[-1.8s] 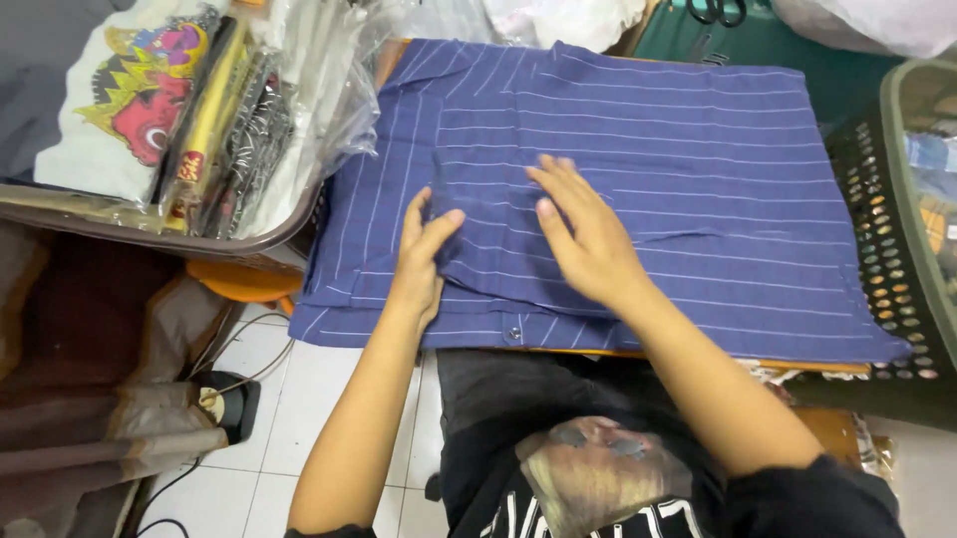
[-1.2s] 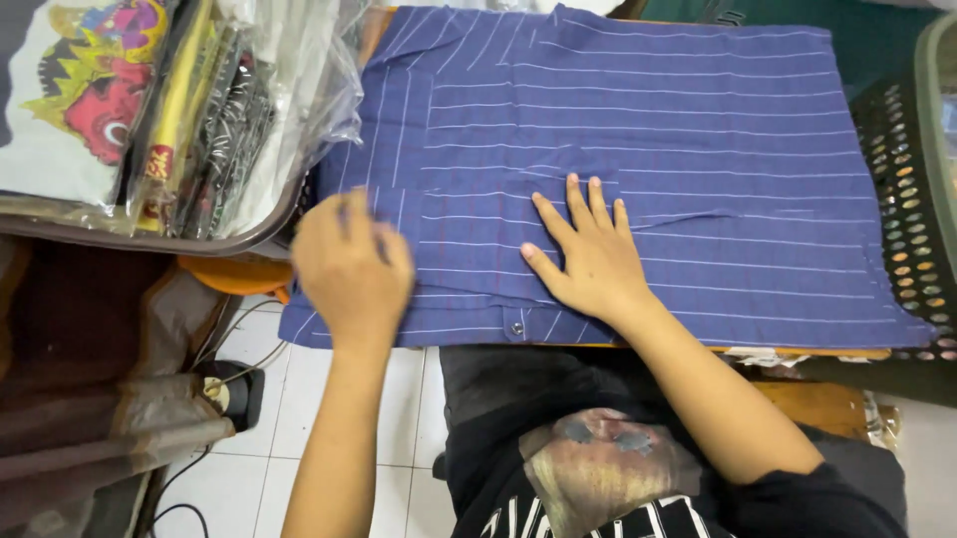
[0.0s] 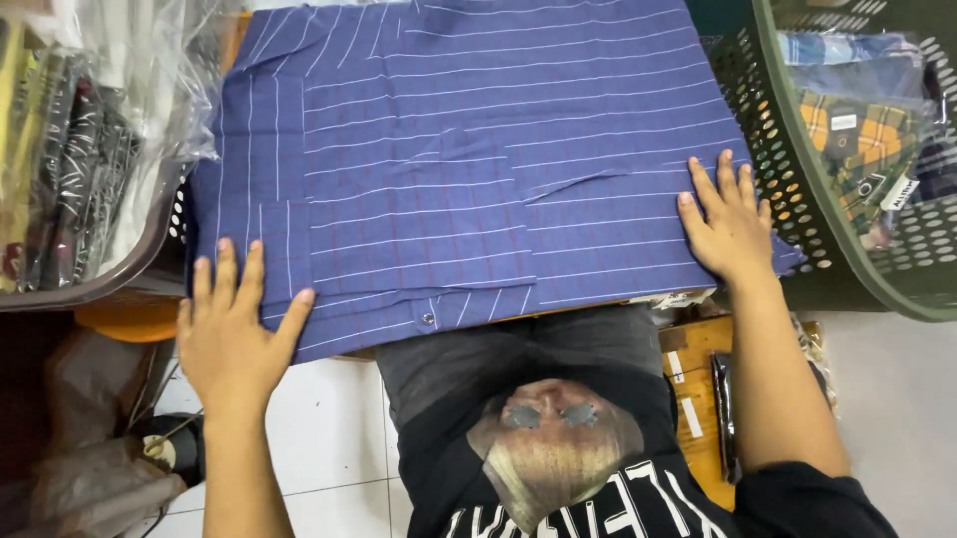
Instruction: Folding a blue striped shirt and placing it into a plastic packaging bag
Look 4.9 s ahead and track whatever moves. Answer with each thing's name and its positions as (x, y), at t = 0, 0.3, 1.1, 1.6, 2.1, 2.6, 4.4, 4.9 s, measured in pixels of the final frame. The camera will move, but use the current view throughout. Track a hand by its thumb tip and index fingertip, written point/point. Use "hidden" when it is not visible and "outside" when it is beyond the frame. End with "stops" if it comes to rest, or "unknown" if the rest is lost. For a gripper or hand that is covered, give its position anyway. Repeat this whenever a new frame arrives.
blue striped shirt: (486, 164) (470, 178) (483, 177) (474, 177) (467, 182) (477, 162) (477, 161) (477, 223)
left hand: (307, 292)/(255, 243) (205, 343)/(178, 329) (186, 349)/(164, 348) (195, 353)/(134, 327) (360, 281)/(321, 225) (394, 288)/(358, 227) (308, 180)/(309, 184) (333, 308)/(341, 307)
right hand: (683, 192)/(692, 159) (685, 197)/(698, 161) (779, 212)/(787, 212) (783, 228)/(794, 227) (666, 190)/(674, 156) (659, 189)/(675, 149) unknown

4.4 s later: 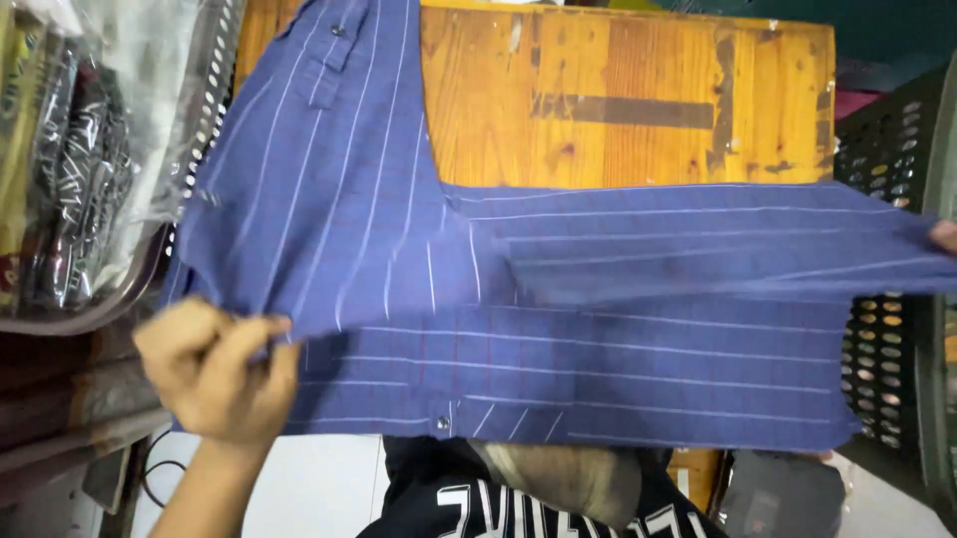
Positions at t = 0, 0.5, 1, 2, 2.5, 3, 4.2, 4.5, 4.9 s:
blue striped shirt: (486, 299) (482, 333) (481, 338) (505, 308) (506, 307) (504, 295) (613, 289) (624, 288) (629, 296)
left hand: (273, 316)/(273, 319) (299, 418)/(306, 420) (244, 442)/(276, 435) (498, 219)/(471, 222) (475, 208)/(454, 217) (429, 196)/(406, 205) (877, 217)/(880, 186) (875, 217)/(887, 204) (898, 197)/(904, 203)

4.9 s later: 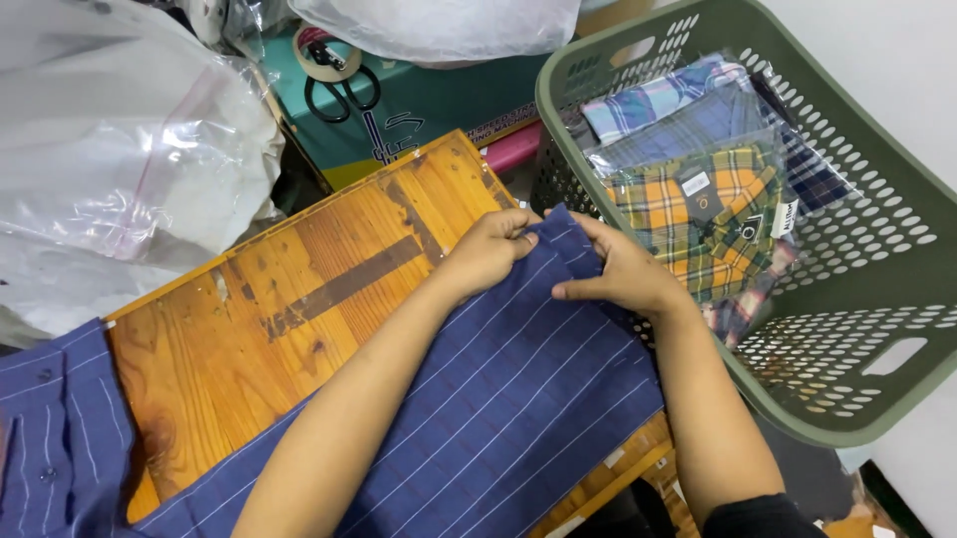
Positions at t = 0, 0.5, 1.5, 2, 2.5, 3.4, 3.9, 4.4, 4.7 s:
blue striped shirt: (404, 456) (420, 451) (427, 443) (411, 451) outside outside outside outside outside
left hand: (543, 237)/(555, 235) (551, 205)/(553, 199) (554, 203)/(554, 203) (552, 226)/(534, 196) outside/(202, 478) outside outside outside outside
right hand: (553, 296)/(550, 208) (564, 308)/(547, 244) (584, 343)/(583, 330) (596, 335)/(636, 274) (507, 336)/(491, 282) (426, 352)/(380, 297) outside (159, 500)/(162, 490) (159, 452)/(174, 448)

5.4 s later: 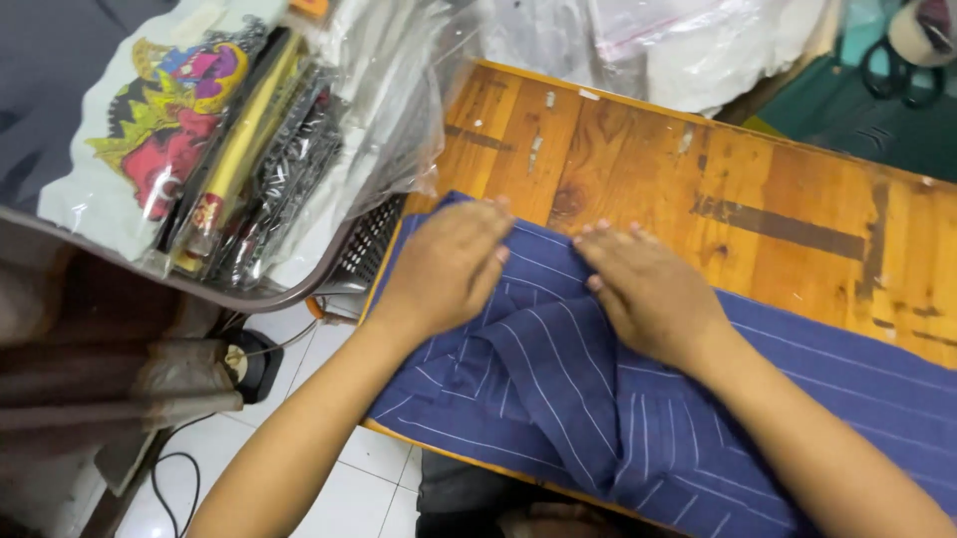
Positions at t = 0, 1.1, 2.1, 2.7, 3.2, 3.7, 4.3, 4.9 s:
blue striped shirt: (658, 396) (680, 402) (675, 388) (644, 388) (651, 377) (654, 379) (683, 392) (688, 429)
left hand: (501, 251)/(512, 216) (542, 278)/(561, 205) (505, 238)/(519, 231) (449, 267)/(457, 269) (469, 275)/(469, 248) (470, 262)/(482, 229) (642, 390)/(641, 383) (606, 407)/(604, 394)
right hand: (590, 283)/(575, 240) (729, 316)/(715, 270) (648, 349)/(642, 316) (733, 391)/(747, 320) unknown

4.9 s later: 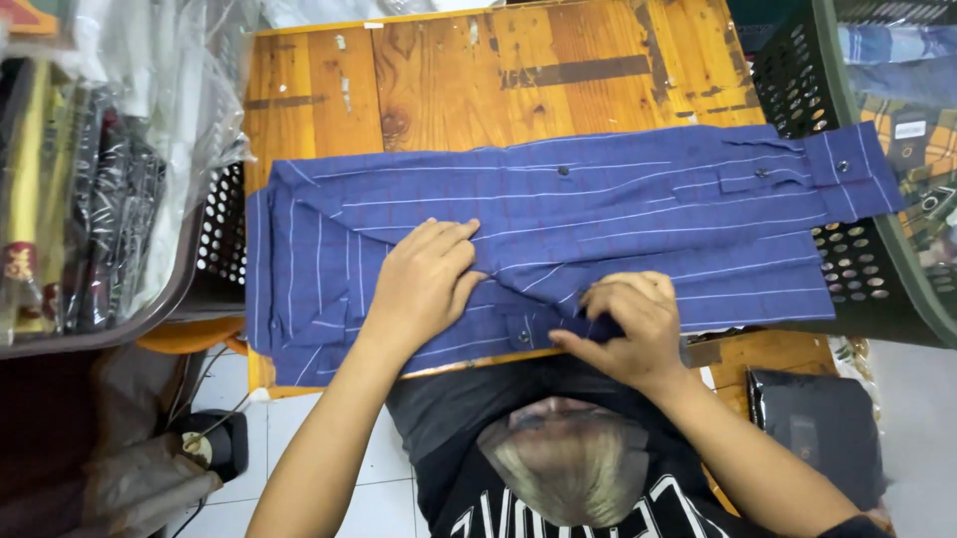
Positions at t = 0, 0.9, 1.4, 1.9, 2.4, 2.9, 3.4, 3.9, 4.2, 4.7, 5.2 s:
blue striped shirt: (538, 254) (548, 274) (550, 266) (543, 270) (538, 263) (539, 270) (535, 266) (541, 266) (532, 261) (540, 251) (538, 232)
left hand: (479, 274)/(469, 263) (463, 278)/(458, 242) (398, 185)/(395, 191) (406, 219)/(373, 183) (350, 233)/(341, 205) (525, 373)/(542, 319) (523, 313)/(518, 303) (529, 336)/(519, 314) (433, 255)/(413, 221) (364, 206)/(340, 208) (515, 240)/(495, 170)
right hand: (553, 329)/(591, 321) (572, 365)/(576, 336) (579, 335)/(570, 301) (566, 376)/(566, 347) (590, 365)/(562, 332) (591, 362)/(572, 331) (602, 291)/(590, 265) (645, 288)/(622, 302) (670, 195)/(670, 161) (727, 114)/(727, 111) (619, 232)/(602, 182)

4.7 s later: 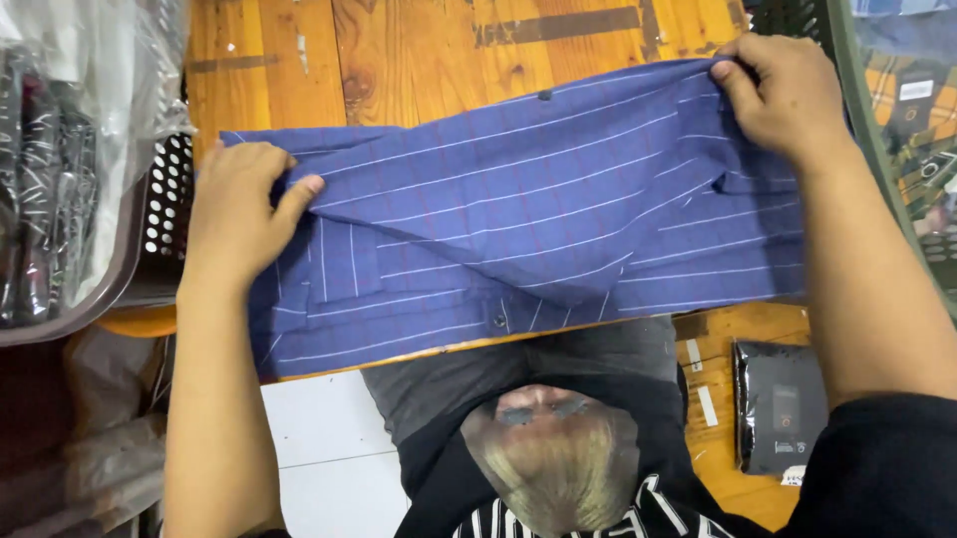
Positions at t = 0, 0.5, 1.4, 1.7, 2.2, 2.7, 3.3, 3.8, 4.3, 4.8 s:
blue striped shirt: (516, 224) (508, 204) (505, 214) (497, 219) (474, 214) (490, 220) (483, 231) (489, 218) (513, 193) (512, 229)
left hand: (318, 177)/(292, 180) (481, 215)/(457, 135) (437, 219)/(357, 119) (441, 172)/(339, 108) (352, 190)/(267, 115) (532, 317)/(532, 213) (487, 319)/(529, 268) (495, 337)/(506, 254) (512, 302)/(433, 135) (327, 244)/(276, 190)
right hand: (721, 68)/(721, 65) (598, 203)/(580, 147) (704, 176)/(707, 106) (720, 187)/(717, 108) (769, 112)/(777, 106) (731, 129)/(779, 126) (747, 135)/(784, 115) (829, 79)/(840, 60) (520, 134)/(490, 47) (434, 229)/(413, 175)

